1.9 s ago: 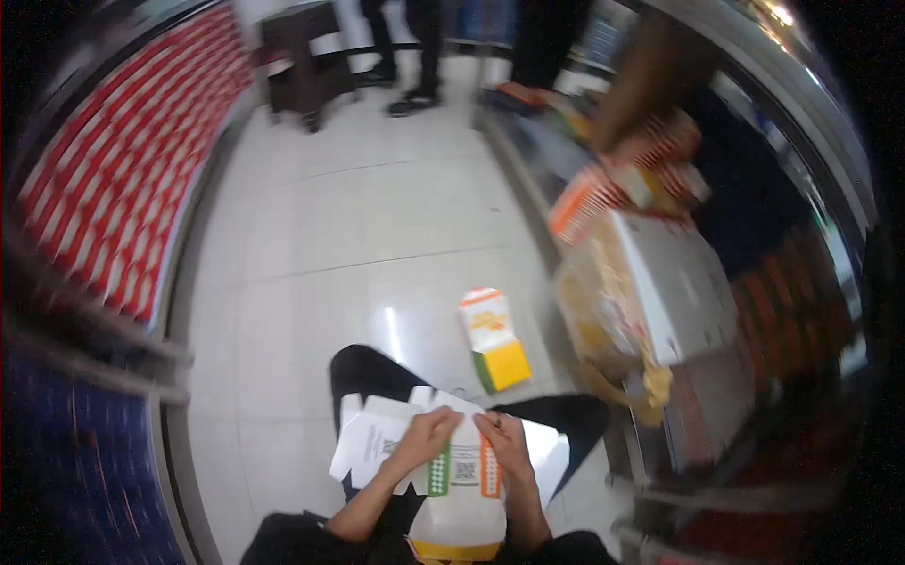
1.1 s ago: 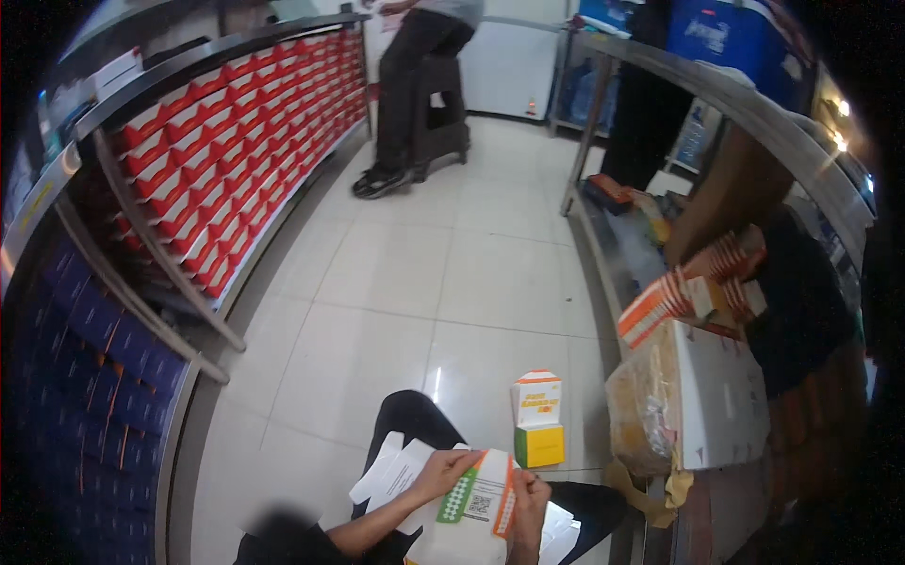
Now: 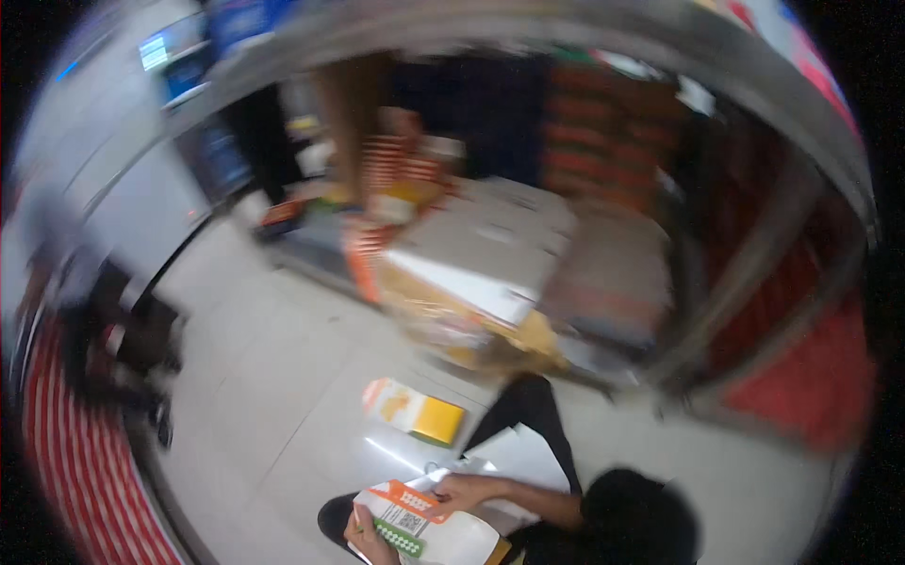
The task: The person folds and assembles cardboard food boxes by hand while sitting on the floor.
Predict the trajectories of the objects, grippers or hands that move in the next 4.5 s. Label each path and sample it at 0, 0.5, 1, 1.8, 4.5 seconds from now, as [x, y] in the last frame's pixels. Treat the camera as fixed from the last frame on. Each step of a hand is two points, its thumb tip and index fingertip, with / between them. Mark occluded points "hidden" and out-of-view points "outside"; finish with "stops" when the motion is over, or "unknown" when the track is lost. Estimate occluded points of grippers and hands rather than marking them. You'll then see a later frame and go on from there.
yellow, green and orange cardboard food box: [428, 530] [445, 552] [455, 549] [450, 523] [436, 514]
left hand: [358, 507]/[375, 502] [396, 495]/[406, 499] [404, 495]/[405, 494] [402, 489]/[406, 486] [362, 515]/[369, 503]
right hand: [422, 514]/[430, 510] [423, 494]/[427, 497] [423, 487]/[430, 493] [425, 475]/[432, 479] [452, 521]/[430, 526]

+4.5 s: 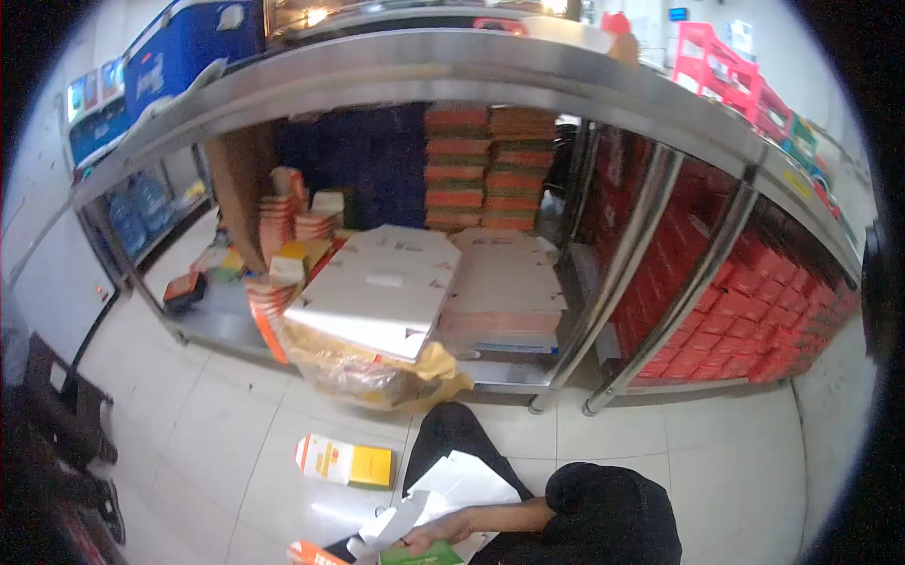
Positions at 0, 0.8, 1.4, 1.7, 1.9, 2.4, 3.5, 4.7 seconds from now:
yellow, green and orange cardboard food box: [396, 544] [319, 449] [344, 455] [322, 526] [330, 541] [362, 530] [354, 456] [352, 463]
yellow, green and orange cardboard food box: [460, 487] [460, 487] [460, 487] [460, 487] [460, 487] [460, 487] [460, 487] [425, 554]
left hand: [325, 561]/[329, 549] outside outside outside/[315, 549] [326, 548]/[306, 543] [349, 542]/[325, 522] [343, 469]/[316, 460] [403, 519]/[394, 520]
right hand: [414, 546]/[396, 558] [339, 470]/[325, 415] [362, 471]/[338, 426] [379, 523]/[330, 497] [392, 537]/[336, 526] [390, 548]/[331, 508] [374, 481]/[352, 451] [406, 497]/[400, 492]

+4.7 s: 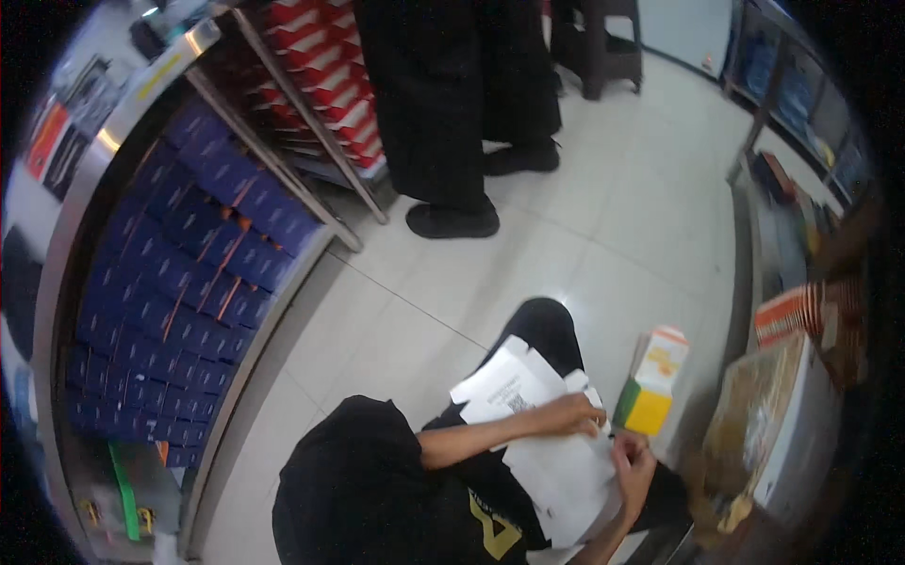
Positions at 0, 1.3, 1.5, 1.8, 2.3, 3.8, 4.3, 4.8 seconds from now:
yellow, green and orange cardboard food box: [544, 445] [529, 446] [530, 445] [526, 442] [586, 457] [666, 353] [634, 379] [600, 406]
left hand: [592, 436]/[593, 425] [592, 438]/[597, 420] [588, 432]/[592, 427] [578, 438]/[580, 434] [570, 441]/[572, 435] [587, 414]/[599, 399] [599, 424]/[610, 404] [612, 431]/[617, 424]
right hand: [616, 445]/[621, 439] [606, 448]/[614, 441] [611, 450]/[614, 444] [601, 455]/[604, 449] [584, 462]/[594, 456] [571, 453]/[610, 420] [624, 448]/[617, 439] [646, 449]/[645, 434]

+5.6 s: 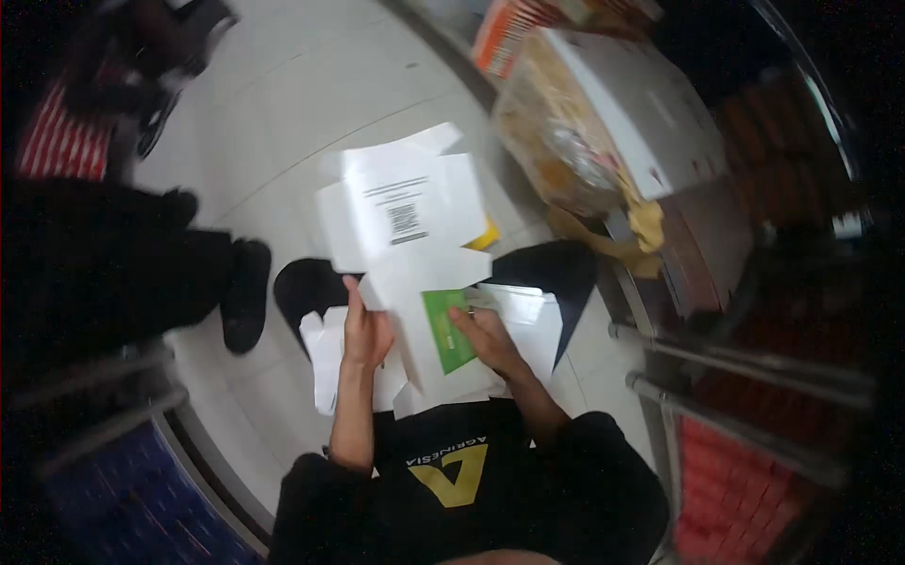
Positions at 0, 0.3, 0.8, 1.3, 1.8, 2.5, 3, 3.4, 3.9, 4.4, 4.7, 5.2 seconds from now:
yellow, green and orange cardboard food box: [417, 268] [395, 300] [390, 294] [389, 316] [404, 352] [411, 363] [424, 368] [442, 302] [356, 247] [395, 233] [375, 230] [422, 218]
left hand: [340, 282]/[384, 262] [363, 269]/[383, 272] [380, 239]/[393, 246] [367, 251]/[380, 259] [366, 282]/[374, 282] [351, 257]/[381, 258] [372, 259]/[398, 264] [368, 316]/[400, 322] [347, 281]/[357, 271] [346, 305]/[393, 288] [373, 306]/[386, 294] [389, 308]/[391, 287]
right hand: [452, 310]/[438, 324] [474, 300]/[432, 325] [421, 283]/[408, 286] [410, 302]/[414, 314] [436, 281]/[416, 293] [434, 310]/[424, 320] [439, 256]/[428, 262] [525, 211]/[507, 213] [439, 301]/[417, 318] [439, 296]/[433, 316] [428, 309]/[421, 298] [463, 292]/[454, 274]

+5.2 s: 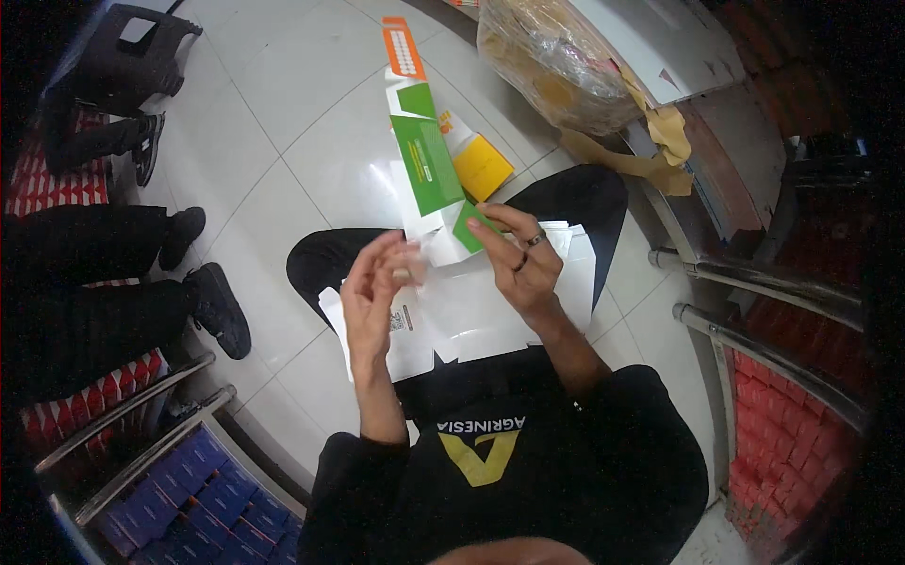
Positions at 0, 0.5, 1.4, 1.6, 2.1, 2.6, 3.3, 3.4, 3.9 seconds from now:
yellow, green and orange cardboard food box: [427, 162] [454, 183] [400, 173] [409, 169] [391, 156] [370, 150] [396, 200] [396, 200] [385, 213]
left hand: [410, 266]/[410, 243] [469, 270]/[466, 246] [437, 267]/[429, 253] [434, 262]/[430, 250] [442, 258]/[434, 240] [429, 243]/[429, 226] [374, 214]/[374, 199] [370, 212]/[373, 197] [411, 233]/[397, 218]
right hand: [489, 236]/[474, 218] [474, 229]/[480, 214] [458, 252]/[460, 228] [458, 257]/[461, 231] [455, 252]/[462, 236] [444, 257]/[442, 238] [443, 254]/[439, 215] [434, 257]/[435, 221] [446, 224]/[439, 206]

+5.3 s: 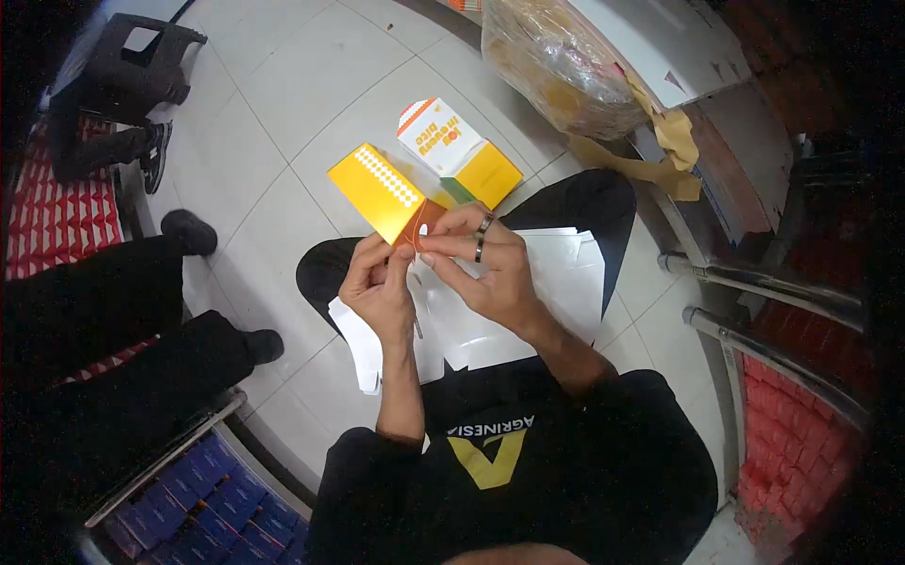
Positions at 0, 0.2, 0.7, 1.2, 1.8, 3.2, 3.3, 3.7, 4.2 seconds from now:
yellow, green and orange cardboard food box: [392, 201] [388, 215] [389, 207] [391, 207] [398, 198] [350, 193] [352, 209] [332, 195] [342, 190]
left hand: [411, 245]/[397, 241] [415, 243]/[401, 236] [409, 243]/[398, 235] [415, 244]/[401, 238] [433, 245]/[410, 235] [414, 226]/[390, 207] [442, 225]/[399, 197] [435, 198]/[393, 187] [404, 219]/[392, 208]
right hand: [435, 256]/[429, 239] [441, 240]/[439, 226] [442, 243]/[441, 228] [437, 253]/[432, 233] [440, 246]/[431, 233] [425, 218]/[422, 191] [437, 192]/[432, 174] [420, 198]/[415, 178] [436, 196]/[430, 183]

